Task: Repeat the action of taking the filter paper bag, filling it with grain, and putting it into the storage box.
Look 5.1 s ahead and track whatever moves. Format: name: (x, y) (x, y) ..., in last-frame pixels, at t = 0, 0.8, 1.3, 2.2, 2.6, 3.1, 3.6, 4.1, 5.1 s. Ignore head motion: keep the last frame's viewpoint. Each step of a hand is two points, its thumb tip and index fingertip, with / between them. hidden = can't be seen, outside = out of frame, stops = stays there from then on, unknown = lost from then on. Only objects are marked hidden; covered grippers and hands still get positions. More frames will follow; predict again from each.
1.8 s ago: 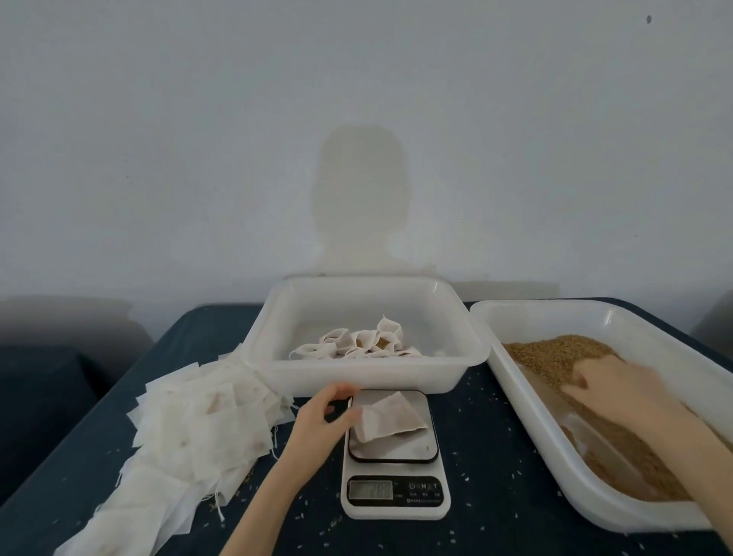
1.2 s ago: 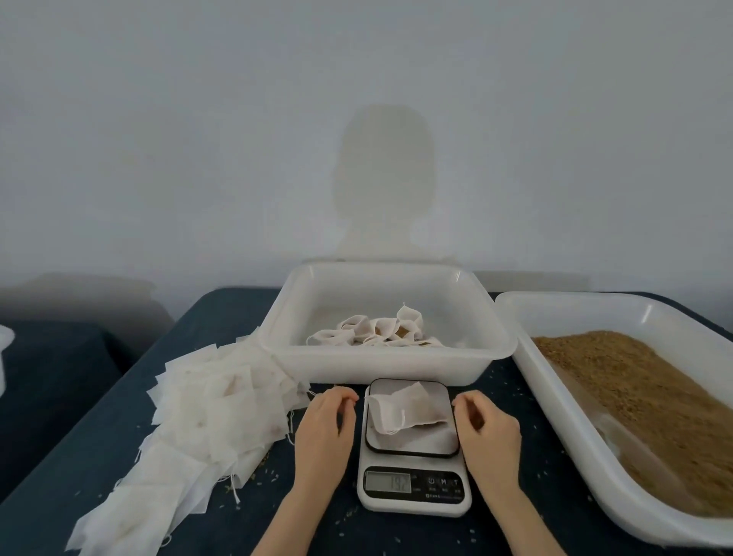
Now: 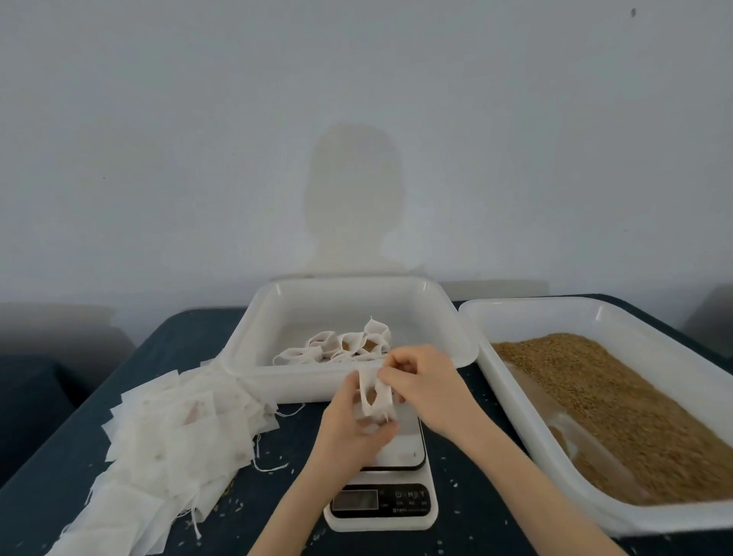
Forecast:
white filter paper bag: (376, 399) (406, 402) (404, 406) (408, 388) (404, 391) (406, 394) (402, 402) (405, 388) (402, 384)
clear plastic scoop: (564, 426) (567, 426) (557, 365) (571, 353) (545, 382) (510, 377) (477, 343) (464, 319) (510, 364)
left hand: (402, 427)/(383, 377) (427, 430)/(416, 399) (423, 430)/(411, 398) (420, 418)/(413, 378) (415, 414)/(407, 381) (427, 408)/(417, 370) (425, 407)/(412, 384) (431, 386)/(419, 374) (408, 371)/(409, 382)
right hand: (381, 375)/(387, 393) (577, 459)/(587, 454) (556, 370)/(569, 381) (606, 387)/(586, 364) (582, 405)/(547, 375) (545, 396)/(517, 372) (518, 329)/(490, 332) (506, 281)/(467, 288) (545, 386)/(522, 366)

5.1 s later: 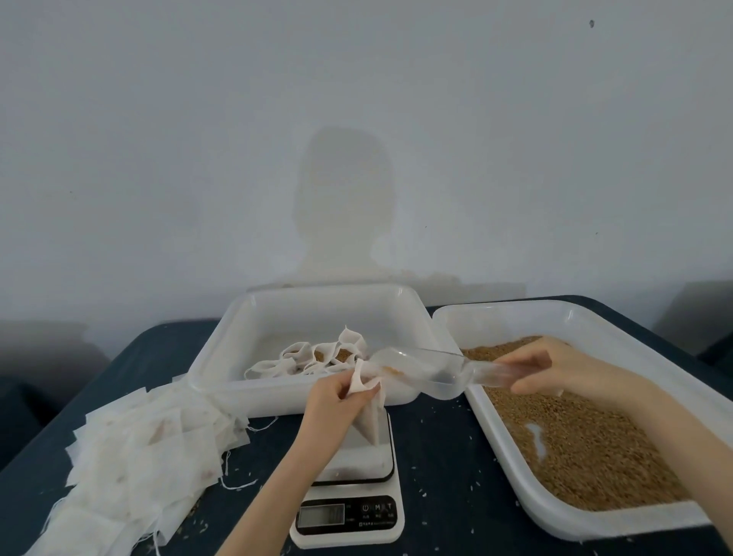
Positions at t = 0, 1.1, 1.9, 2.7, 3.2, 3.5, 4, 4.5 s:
white filter paper bag: (368, 395) (349, 428) (344, 429) (377, 313) (382, 357) stops
clear plastic scoop: (470, 373) (544, 421) (535, 419) stops
white filter paper bag: hidden hidden hidden hidden hidden hidden (174, 454) (234, 439)
left hand: (374, 382)/(375, 393) (329, 451)/(330, 405) (259, 439)/(274, 428) (269, 439)/(283, 432) (270, 439)/(286, 433) (266, 437)/(281, 424) (168, 519)/(181, 477) (209, 472)/(227, 448)
right hand: (507, 393)/(484, 373) (553, 428)/(563, 424) (353, 443)/(354, 416) (386, 308)/(376, 310) (385, 359)/(388, 361) (391, 352)/(397, 362) (310, 383)/(302, 390) (231, 423)/(226, 423)

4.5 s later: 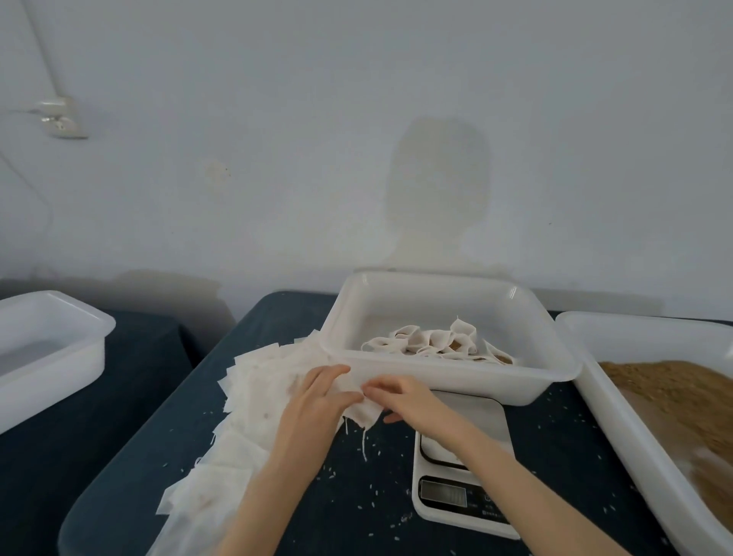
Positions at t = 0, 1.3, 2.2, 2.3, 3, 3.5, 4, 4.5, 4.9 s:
clear plastic scoop: (692, 455) (692, 455) (692, 455) (692, 455) (719, 463) outside (696, 401) (712, 370) (633, 392)
white filter paper bag: (356, 404) (393, 404) (433, 404) (442, 401) (518, 411) (508, 412) (505, 412) (487, 404) (464, 391)
left hand: (339, 427)/(358, 410) (405, 416)/(403, 397) (444, 422)/(441, 394) (455, 418)/(456, 402) (524, 425)/(529, 416) (516, 427)/(521, 419) (514, 429)/(517, 418) (497, 422)/(500, 408) (479, 408)/(469, 400)
right hand: (363, 387)/(357, 387) (412, 396)/(415, 394) (448, 401)/(442, 411) (460, 395)/(453, 404) (703, 471)/outside outside (683, 398)/(714, 424) (707, 381)/(688, 375) (641, 407)/(610, 393)

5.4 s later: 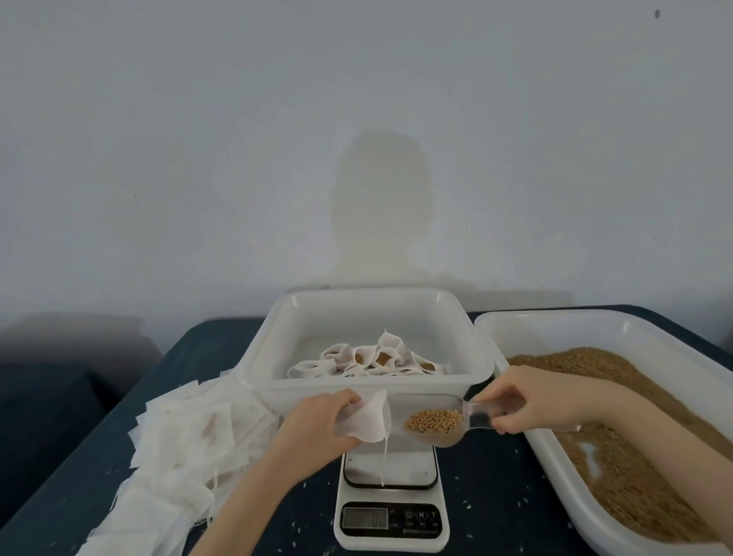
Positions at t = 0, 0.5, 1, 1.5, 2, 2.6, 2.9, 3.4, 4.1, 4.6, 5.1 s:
clear plastic scoop: (468, 416) (459, 418) (466, 387) (455, 349) (464, 344) (446, 328) (485, 345) (519, 360) (608, 433) (598, 442) (598, 442)
white filter paper bag: (364, 418) (369, 425) (393, 424) (406, 410) (413, 410) (413, 399) (408, 395) (405, 393) (376, 429) (374, 432) (367, 430)
left hand: (363, 433)/(365, 404) (395, 452)/(386, 395) (420, 442)/(402, 395) (440, 420)/(419, 391) (450, 421)/(426, 403) (444, 402)/(416, 401) (436, 400)/(414, 394) (418, 390)/(416, 400) (375, 438)/(360, 397) (286, 431)/(301, 420) (289, 437)/(305, 434)
right hand: (488, 424)/(470, 432) (481, 426)/(449, 425) (468, 401)/(464, 384) (457, 337)/(444, 321) (469, 334)/(452, 325) (454, 289)/(445, 306) (480, 350)/(464, 321) (518, 371)/(524, 365) (603, 431)/(621, 444) (567, 370)/(577, 364) (378, 413)/(396, 436)

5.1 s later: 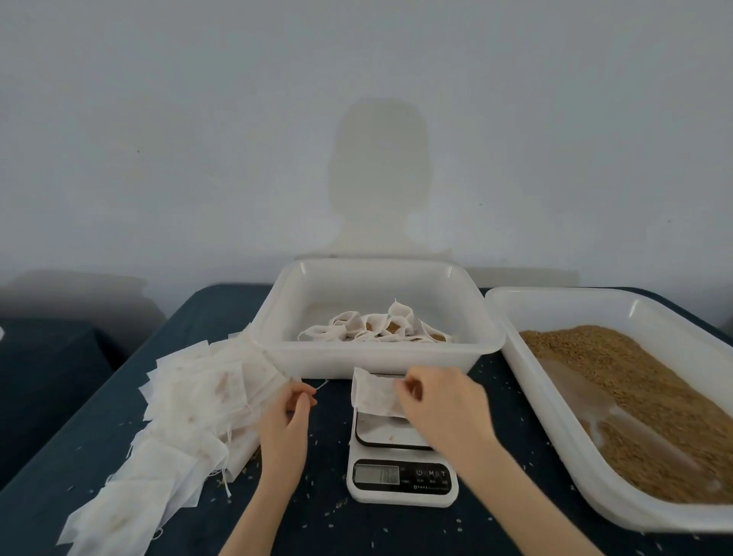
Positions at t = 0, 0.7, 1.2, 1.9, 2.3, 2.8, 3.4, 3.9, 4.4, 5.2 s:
clear plastic scoop: (609, 412) (609, 412) (609, 412) (615, 413) (638, 398) (592, 365) (563, 361) (529, 381) (512, 383) (493, 304)
white filter paper bag: (379, 393) (374, 388) (393, 373) (410, 383) (406, 386) (422, 398) (407, 372) (399, 379) (407, 389) (443, 379)
left hand: (301, 397)/(318, 394) (377, 425)/(342, 364) (417, 414)/(406, 352) (422, 407)/(421, 369) (420, 404)/(412, 370) (432, 420)/(436, 380) (421, 393)/(416, 358) (409, 400)/(405, 363) (426, 407)/(420, 365) (467, 376)/(445, 370)
right hand: (393, 375)/(410, 398) (375, 358)/(382, 377) (402, 344)/(422, 361) (611, 408)/(615, 399) (632, 415)/(631, 405) (582, 368)/(598, 385) (570, 382)/(548, 372) (544, 394)/(513, 391) (531, 398)/(512, 402) (512, 268)/(477, 279)

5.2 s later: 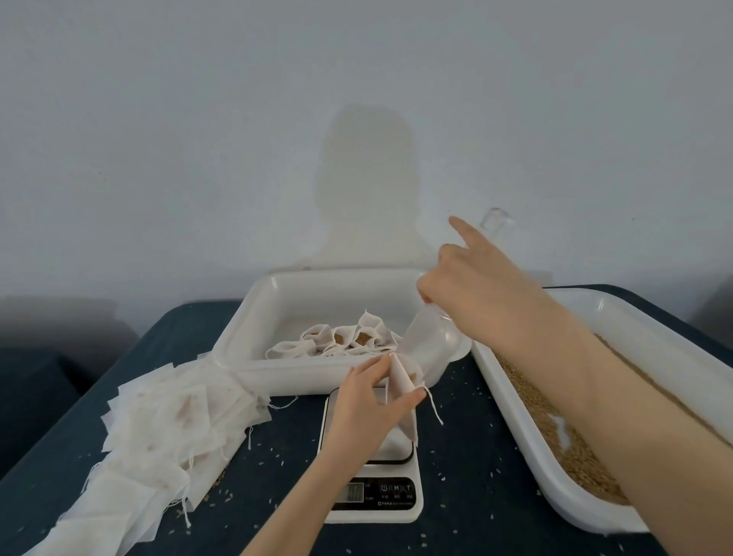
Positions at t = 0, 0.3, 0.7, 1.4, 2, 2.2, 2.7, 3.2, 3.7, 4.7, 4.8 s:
clear plastic scoop: (442, 315) (423, 307) (492, 328) (570, 413) (559, 413) stops
white filter paper bag: (403, 392) (409, 392) (395, 375) (368, 405) (359, 407) (348, 407) (348, 407) (350, 391) (370, 343) stops
left hand: (425, 388)/(406, 382) (428, 382)/(419, 370) (398, 365)/(396, 367) (358, 406)/(365, 400) (336, 395)/(336, 379) (295, 391)/(309, 390) (277, 395)/(297, 400) (275, 397)/(295, 402) (275, 398)/(294, 403) (179, 391)/(190, 378) (203, 381)/(222, 375)
right hand: (459, 278)/(429, 291) (436, 262)/(412, 283) (517, 324)/(508, 323) (557, 418)/(579, 418) (387, 364)/(383, 363) (363, 392)/(357, 380) (384, 405)/(384, 389) (352, 370)/(350, 385) (377, 347)/(367, 360) (272, 419)/(250, 412) (264, 406)/(257, 383)

